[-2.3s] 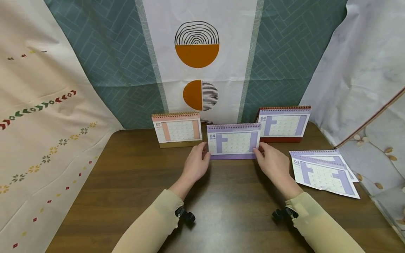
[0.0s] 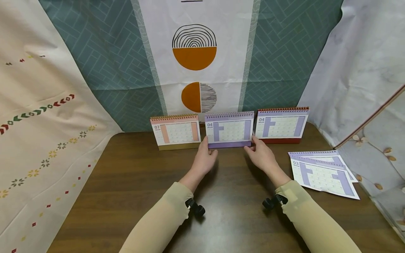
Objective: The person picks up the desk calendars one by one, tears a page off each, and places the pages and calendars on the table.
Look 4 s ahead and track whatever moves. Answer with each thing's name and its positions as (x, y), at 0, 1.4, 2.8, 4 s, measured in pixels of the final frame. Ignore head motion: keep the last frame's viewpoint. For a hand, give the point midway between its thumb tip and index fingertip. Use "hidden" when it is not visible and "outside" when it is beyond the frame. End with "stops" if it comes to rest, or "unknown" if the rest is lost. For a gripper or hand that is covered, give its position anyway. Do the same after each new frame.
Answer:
left hand: (209, 143) (205, 145) (173, 144) (153, 139)
right hand: (247, 141) (245, 143) (211, 147) (196, 146)

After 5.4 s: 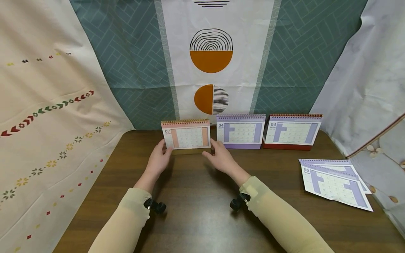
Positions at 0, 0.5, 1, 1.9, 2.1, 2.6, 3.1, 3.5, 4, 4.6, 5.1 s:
peach desk calendar with tan base: (187, 136) (187, 140) (188, 143) (206, 142) (211, 142) (222, 139) (222, 137) (222, 137) (223, 139) (229, 143) (230, 146)
peach July calendar page: (187, 135) (187, 137) (188, 140) (206, 140) (211, 140) (222, 136) (222, 134) (222, 134) (223, 135) (229, 140) (232, 133)
left hand: (167, 142) (165, 146) (164, 150) (181, 151) (187, 151) (198, 148) (198, 147) (199, 148) (200, 149) (204, 152) (205, 154)
right hand: (205, 146) (205, 148) (208, 151) (228, 155) (234, 155) (245, 151) (247, 148) (247, 148) (248, 147) (248, 151) (253, 148)

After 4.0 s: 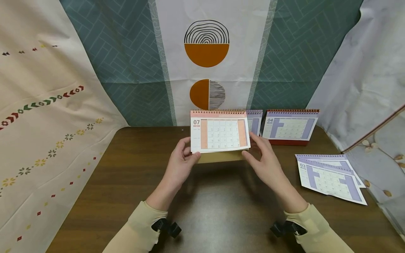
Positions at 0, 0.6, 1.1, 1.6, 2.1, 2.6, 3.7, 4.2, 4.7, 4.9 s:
peach desk calendar with tan base: (220, 136) (226, 140) (226, 143) (226, 145) (226, 144) (228, 146) (228, 149) (227, 149) stops
peach July calendar page: (220, 132) (226, 137) (228, 130) (228, 132) (229, 131) (231, 134) (238, 125) (240, 120) (241, 121) (254, 115)
left hand: (196, 146) (201, 150) (201, 151) (202, 152) (204, 153) (205, 153) (205, 154) (204, 155) (202, 154) (201, 155)
right hand: (245, 143) (245, 148) (250, 145) (244, 143) (217, 142) (219, 144) (240, 115) (241, 106) (243, 103) (257, 94)

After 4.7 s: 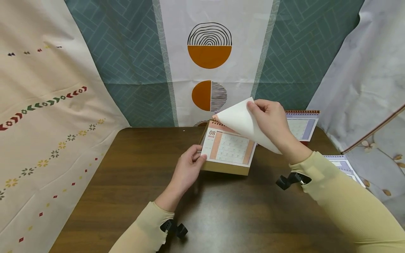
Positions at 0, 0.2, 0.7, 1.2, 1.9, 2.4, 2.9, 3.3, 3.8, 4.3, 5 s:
peach desk calendar with tan base: (228, 148) (227, 148) (230, 149) (234, 149) (236, 150) (236, 148) (211, 150) (210, 152) (208, 151) stops
peach July calendar page: (244, 122) (256, 116) (273, 115) (298, 110) (303, 110) (303, 109) (336, 113) (333, 133) (341, 147) (340, 146) (324, 154)
left hand: (205, 154) (204, 156) (205, 156) (206, 156) (208, 159) (208, 157) (187, 157) (184, 159) (183, 158) stops
right hand: (246, 104) (260, 96) (284, 90) (317, 86) (322, 86) (321, 85) (355, 95) (346, 110) (345, 120) (340, 128) (322, 149)

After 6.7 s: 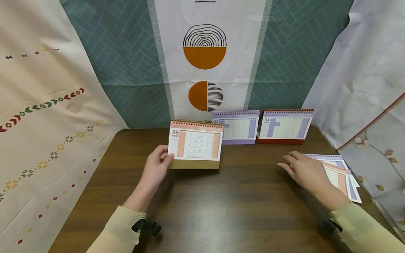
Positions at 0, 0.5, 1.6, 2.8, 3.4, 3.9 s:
peach desk calendar with tan base: (195, 144) (193, 144) (186, 143) (183, 135) (183, 132) hidden
left hand: (172, 153) (169, 153) (164, 152) (161, 142) (164, 139) unknown
right hand: (280, 163) (243, 154) (206, 152) (201, 142) (201, 139) unknown

